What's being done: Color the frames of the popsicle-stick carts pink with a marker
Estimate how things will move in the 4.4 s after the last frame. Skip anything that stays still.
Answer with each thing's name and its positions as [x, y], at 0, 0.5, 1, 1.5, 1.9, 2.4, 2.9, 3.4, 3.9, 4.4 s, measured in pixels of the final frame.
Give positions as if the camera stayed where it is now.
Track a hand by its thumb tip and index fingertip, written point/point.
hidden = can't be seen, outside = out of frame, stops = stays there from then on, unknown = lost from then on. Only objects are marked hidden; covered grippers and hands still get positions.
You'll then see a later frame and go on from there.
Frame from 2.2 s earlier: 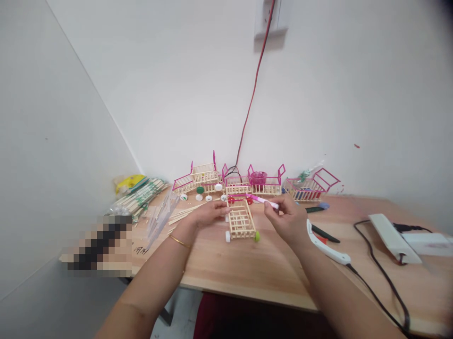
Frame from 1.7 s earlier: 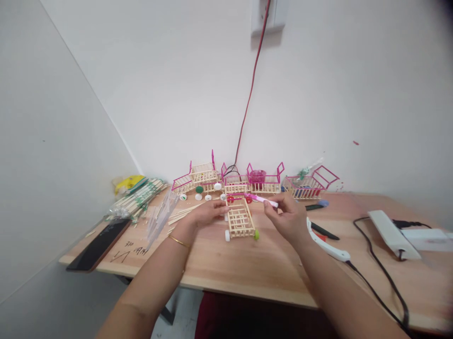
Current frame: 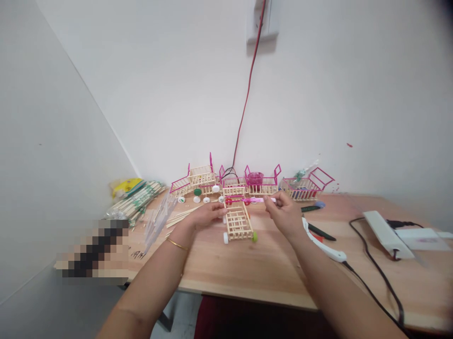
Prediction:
pink and white marker: [262, 200] [263, 199] [264, 200] [261, 202] [261, 201] [261, 201] [262, 201] [259, 204] [253, 203] [240, 205]
right hand: [264, 196]/[271, 205] [265, 195]/[273, 204] [267, 199]/[272, 203] [262, 202]/[266, 207] [264, 201]/[267, 205] [263, 201]/[267, 206] [265, 201]/[268, 204] [261, 204]/[263, 208] [257, 205]/[258, 209] [245, 208]/[245, 209]

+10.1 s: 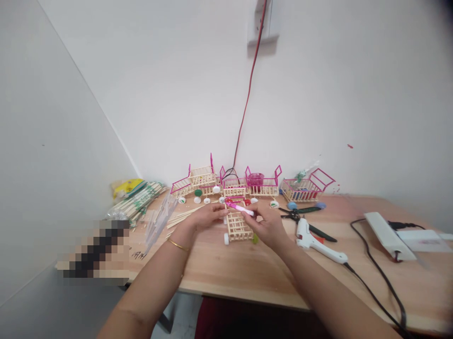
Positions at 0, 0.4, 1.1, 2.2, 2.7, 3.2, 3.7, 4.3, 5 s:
pink and white marker: [241, 208] [257, 205] [271, 184] [253, 190] [252, 189] [254, 188] [253, 190] [255, 189] [259, 188]
wooden stick cart with lime, orange, white and red wheels: [239, 222] [239, 222] [239, 221] [239, 221] [236, 219] [237, 219] [235, 217] stops
right hand: [246, 211]/[245, 213] [260, 205]/[263, 210] [274, 194]/[280, 196] [252, 212]/[249, 201] [254, 214]/[249, 199] [255, 216]/[249, 200] [256, 216]/[249, 201] [258, 217]/[252, 203] [258, 211]/[255, 198]

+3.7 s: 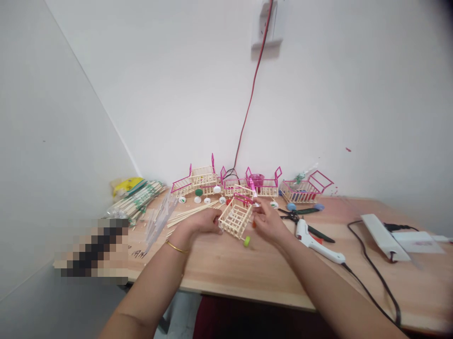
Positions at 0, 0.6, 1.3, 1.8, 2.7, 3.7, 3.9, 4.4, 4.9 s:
pink and white marker: [253, 190] [256, 190] [260, 189] [256, 191] [263, 197] [279, 191] [277, 204] [272, 213] [271, 212]
left hand: [220, 234]/[222, 226] [220, 216]/[224, 216] [217, 221]/[222, 202] [223, 228]/[231, 204] [223, 212]/[224, 195] [224, 225]/[229, 198] [223, 224]/[230, 200] [222, 227]/[230, 203] [221, 229]/[231, 206]
right hand: [256, 216]/[250, 201] [259, 217]/[253, 203] [258, 211]/[256, 198] [258, 214]/[253, 201] [266, 199]/[264, 196] [292, 197]/[284, 193] [286, 204]/[282, 202] [275, 211]/[275, 214] [273, 212]/[269, 212]

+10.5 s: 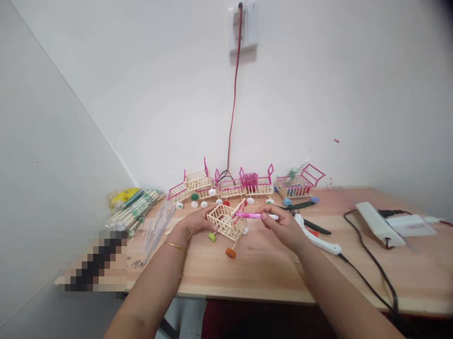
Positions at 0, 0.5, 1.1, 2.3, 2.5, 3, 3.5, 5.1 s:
pink and white marker: [258, 216] [266, 209] [265, 211] [261, 214] [262, 213] [257, 217] [265, 211] [265, 213]
right hand: [261, 213]/[258, 215] [267, 207]/[264, 209] [267, 208]/[264, 210] [264, 211]/[262, 214] [264, 210]/[262, 213] [262, 213]/[260, 216] [267, 209]/[264, 211] [267, 209]/[265, 213]

